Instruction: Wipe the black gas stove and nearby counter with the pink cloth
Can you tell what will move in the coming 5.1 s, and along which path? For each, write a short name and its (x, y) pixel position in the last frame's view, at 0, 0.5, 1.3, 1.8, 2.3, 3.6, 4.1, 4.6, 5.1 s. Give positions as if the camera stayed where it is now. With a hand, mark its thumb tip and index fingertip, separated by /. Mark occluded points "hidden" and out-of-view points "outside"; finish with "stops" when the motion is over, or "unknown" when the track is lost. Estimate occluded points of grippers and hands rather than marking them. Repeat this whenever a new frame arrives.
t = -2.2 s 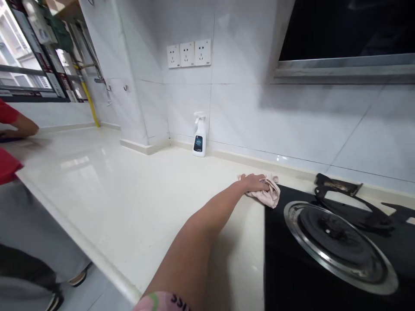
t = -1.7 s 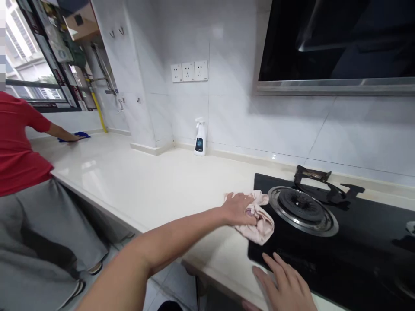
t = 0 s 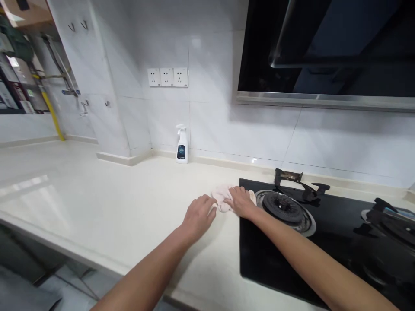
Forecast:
pink cloth: (228, 198) (254, 185) (275, 236) (312, 265) (289, 261) outside outside outside outside
left hand: (212, 210)/(217, 206) (215, 216)/(214, 219) (212, 222)/(214, 217) (251, 277)/(250, 254) (246, 266)/(242, 240) (248, 268)/(241, 244) (249, 270)/(240, 244) (248, 269)/(240, 243) (253, 271)/(242, 245)
right hand: (226, 200)/(229, 195) (242, 183)/(250, 181) (271, 261)/(268, 228) (296, 273)/(296, 251) (282, 265)/(276, 236) outside outside outside outside

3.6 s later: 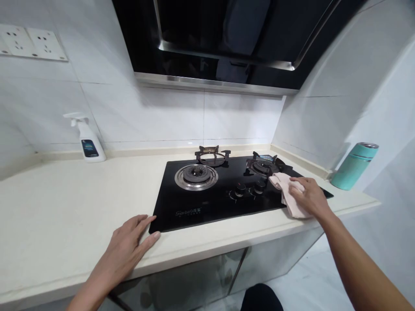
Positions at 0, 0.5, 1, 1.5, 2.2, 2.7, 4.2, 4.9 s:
pink cloth: (290, 194) (271, 210) (212, 239) (299, 212) (161, 251) (166, 258) outside (206, 252)
left hand: (155, 233)/(155, 219) (156, 234)/(155, 219) (156, 233)/(155, 218) (158, 233)/(156, 219) (138, 231)/(148, 219) (157, 300)/(167, 240) outside/(46, 268) (217, 250)/(218, 235)
right hand: (290, 189)/(289, 182) (263, 204)/(265, 202) (218, 234)/(217, 231) (301, 206)/(304, 209) (132, 279)/(141, 249) (203, 230)/(201, 220) (216, 228)/(215, 216) (218, 221)/(213, 214)

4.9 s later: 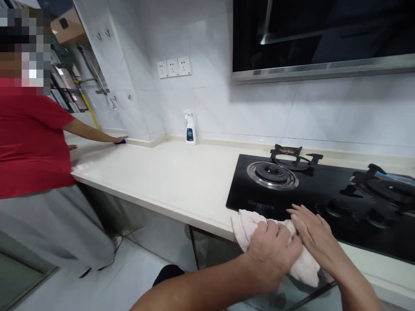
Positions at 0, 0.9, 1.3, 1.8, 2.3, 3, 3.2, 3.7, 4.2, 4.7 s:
pink cloth: (276, 244) (256, 235) (304, 256) outside (407, 221) (326, 182) (307, 183) (288, 196) (336, 231) (375, 209)
left hand: (290, 249)/(293, 237) (245, 239)/(250, 214) (227, 199)/(225, 193) (228, 204)/(227, 198) stops
right hand: (296, 222)/(287, 213) (244, 254)/(250, 216) (313, 257)/(309, 241) outside (403, 207)/(391, 200) (323, 186)/(317, 174) (309, 190)/(302, 180) (282, 210)/(279, 193) (326, 225)/(324, 216) (366, 174)/(383, 168)

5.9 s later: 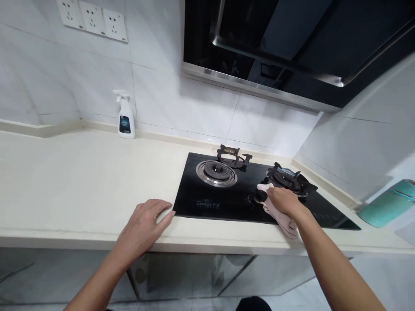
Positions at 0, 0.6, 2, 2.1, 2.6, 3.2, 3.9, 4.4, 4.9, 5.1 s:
pink cloth: (278, 210) (297, 234) (206, 228) (203, 227) (237, 185) (179, 215) (175, 237) (281, 230) (383, 263) (390, 247)
left hand: (172, 213)/(172, 208) (173, 214)/(173, 209) (172, 213)/(173, 208) (172, 213)/(173, 208) (169, 214)/(172, 208) (154, 202)/(157, 190) (158, 200)/(158, 200) (166, 206)/(164, 204) (169, 208)/(166, 204) (170, 210)/(167, 205)
right hand: (270, 193)/(270, 197) (294, 229)/(284, 214) (198, 221)/(195, 211) (199, 217)/(193, 207) (232, 181)/(233, 180) (167, 219)/(170, 212) (163, 241)/(167, 218) (280, 210)/(280, 214) (381, 242)/(386, 248) (375, 223)/(383, 221)

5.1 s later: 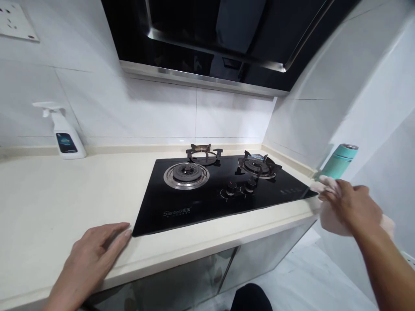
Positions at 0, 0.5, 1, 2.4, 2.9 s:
pink cloth: (338, 206) (275, 206) (238, 221) (300, 210) (185, 249)
right hand: (325, 188)/(332, 185) (268, 200)/(264, 195) (225, 208)/(225, 206) (307, 209)/(312, 200) (176, 269)/(175, 250)

